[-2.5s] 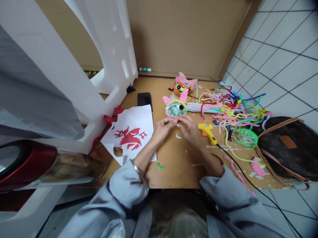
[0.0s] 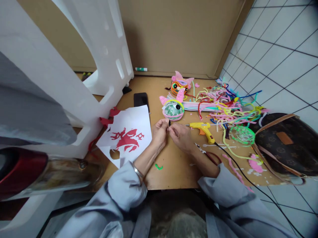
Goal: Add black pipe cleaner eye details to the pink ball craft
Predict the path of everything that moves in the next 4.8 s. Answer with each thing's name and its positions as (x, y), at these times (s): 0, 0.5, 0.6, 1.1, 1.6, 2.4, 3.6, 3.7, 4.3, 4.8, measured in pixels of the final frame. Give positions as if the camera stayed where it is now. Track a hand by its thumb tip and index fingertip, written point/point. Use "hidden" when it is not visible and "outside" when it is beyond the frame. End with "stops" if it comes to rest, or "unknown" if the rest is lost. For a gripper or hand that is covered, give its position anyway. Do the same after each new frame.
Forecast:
black pipe cleaner: (169, 123) (174, 122) (174, 123) (174, 121) (174, 119) (171, 121) (174, 121) (174, 122) (180, 125) (181, 125)
red-handled scissors: (212, 157) (212, 157) (212, 157) (212, 157) (212, 157) (212, 157) (204, 153) (204, 156) (215, 165) (219, 167)
left hand: (171, 118)/(168, 124) (173, 119)/(170, 124) (173, 120)/(170, 125) (170, 116)/(170, 126) (173, 120)/(170, 123) (171, 118)/(166, 126) (171, 119)/(168, 125) (172, 120)/(169, 126) (179, 124)/(175, 128) (180, 125)/(176, 128)
right hand: (171, 129)/(170, 134) (173, 125)/(173, 120) (173, 125)/(172, 121) (175, 123)/(174, 121) (177, 122)/(173, 120) (173, 125)/(173, 128) (210, 160)/(209, 160) (208, 162)/(206, 159) (219, 166)/(210, 160) (235, 158)/(207, 159)

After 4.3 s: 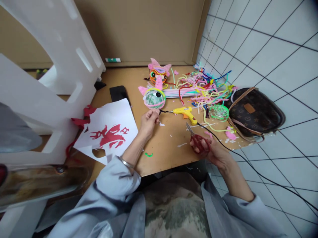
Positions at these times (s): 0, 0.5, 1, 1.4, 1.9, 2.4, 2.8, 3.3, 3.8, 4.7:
black pipe cleaner: (162, 111) (163, 111) (163, 113) (165, 113) (172, 118) (175, 124) (169, 119) (167, 116) (152, 107) (152, 110)
red-handled scissors: (196, 139) (199, 140) (200, 140) (183, 136) (175, 131) (179, 133) (189, 133) (187, 131) (194, 132) (194, 132)
left hand: (161, 110)/(159, 115) (162, 110)/(159, 115) (163, 112)/(161, 115) (164, 112)/(162, 116) (170, 118)/(168, 123) (175, 123)/(173, 125) (170, 119)/(168, 121) (167, 115)/(165, 117) (152, 104)/(152, 113) (153, 107)/(152, 114)
right hand: (200, 140)/(194, 138) (212, 130)/(191, 137) (208, 132)/(191, 138) (178, 140)/(181, 133) (176, 131)/(175, 128) (180, 136)/(178, 133) (188, 135)/(188, 134) (191, 132)/(189, 132) (154, 104)/(151, 105) (153, 111)/(154, 116)

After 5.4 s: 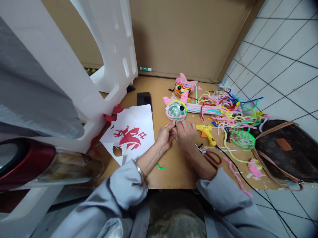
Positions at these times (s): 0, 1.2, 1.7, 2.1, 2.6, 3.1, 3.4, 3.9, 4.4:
right hand: (172, 125)/(175, 127) (177, 125)/(174, 121) (176, 125)/(174, 120) (179, 124)/(178, 123) (179, 124)/(176, 125) (181, 122)/(176, 123) (180, 123)/(177, 125) (179, 124)/(179, 124) (178, 126)/(178, 121)

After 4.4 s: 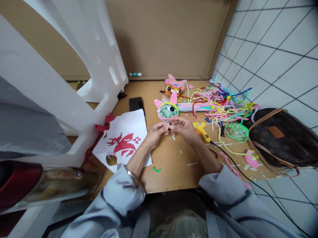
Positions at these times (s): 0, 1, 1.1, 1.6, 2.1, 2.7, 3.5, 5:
black pipe cleaner: (169, 127) (171, 127) (171, 125) (172, 126) (165, 122) (165, 121) (169, 125) (170, 126)
yellow hot glue gun: (201, 130) (201, 130) (201, 130) (201, 130) (201, 130) (198, 127) (193, 117) (192, 118)
left hand: (170, 126)/(169, 129) (171, 125)/(172, 128) (172, 126)/(171, 129) (173, 127)/(170, 131) (166, 122)/(164, 124) (165, 121)/(164, 124) (170, 125)/(168, 127) (171, 125)/(168, 128)
right hand: (169, 127)/(169, 122) (171, 126)/(173, 125) (171, 126)/(172, 125) (171, 126)/(173, 126) (182, 116)/(182, 118) (193, 130)/(203, 130) (192, 122)/(199, 118) (192, 123)/(198, 118)

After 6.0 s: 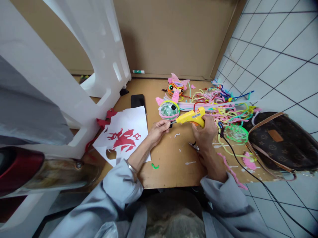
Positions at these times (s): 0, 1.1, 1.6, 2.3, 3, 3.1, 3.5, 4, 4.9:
yellow hot glue gun: (193, 117) (196, 125) (201, 130) stops
left hand: (172, 124)/(170, 127) (172, 124)/(169, 127) (171, 122)/(167, 128) (171, 122)/(168, 128) (170, 122)/(169, 126) (170, 122)/(168, 126) (168, 119)/(167, 128) (166, 118)/(167, 127) (170, 123)/(170, 128)
right hand: (193, 122)/(199, 119) (196, 126)/(202, 121) (173, 120)/(170, 122) (173, 122)/(171, 126) (168, 126)/(170, 125) (169, 126)/(170, 125) (170, 125)/(170, 123) (171, 125)/(170, 122) (169, 127)/(168, 126)

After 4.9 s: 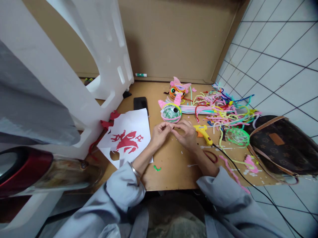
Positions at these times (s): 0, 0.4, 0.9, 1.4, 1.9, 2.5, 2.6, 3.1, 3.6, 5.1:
left hand: (173, 125)/(173, 130) (167, 121)/(167, 131) (171, 126)/(172, 129) (170, 123)/(168, 132) (172, 126)/(172, 128) (173, 125)/(172, 129) (173, 126)/(172, 129) (172, 126)/(172, 129) (172, 126)/(172, 129) (160, 177)/(161, 146)

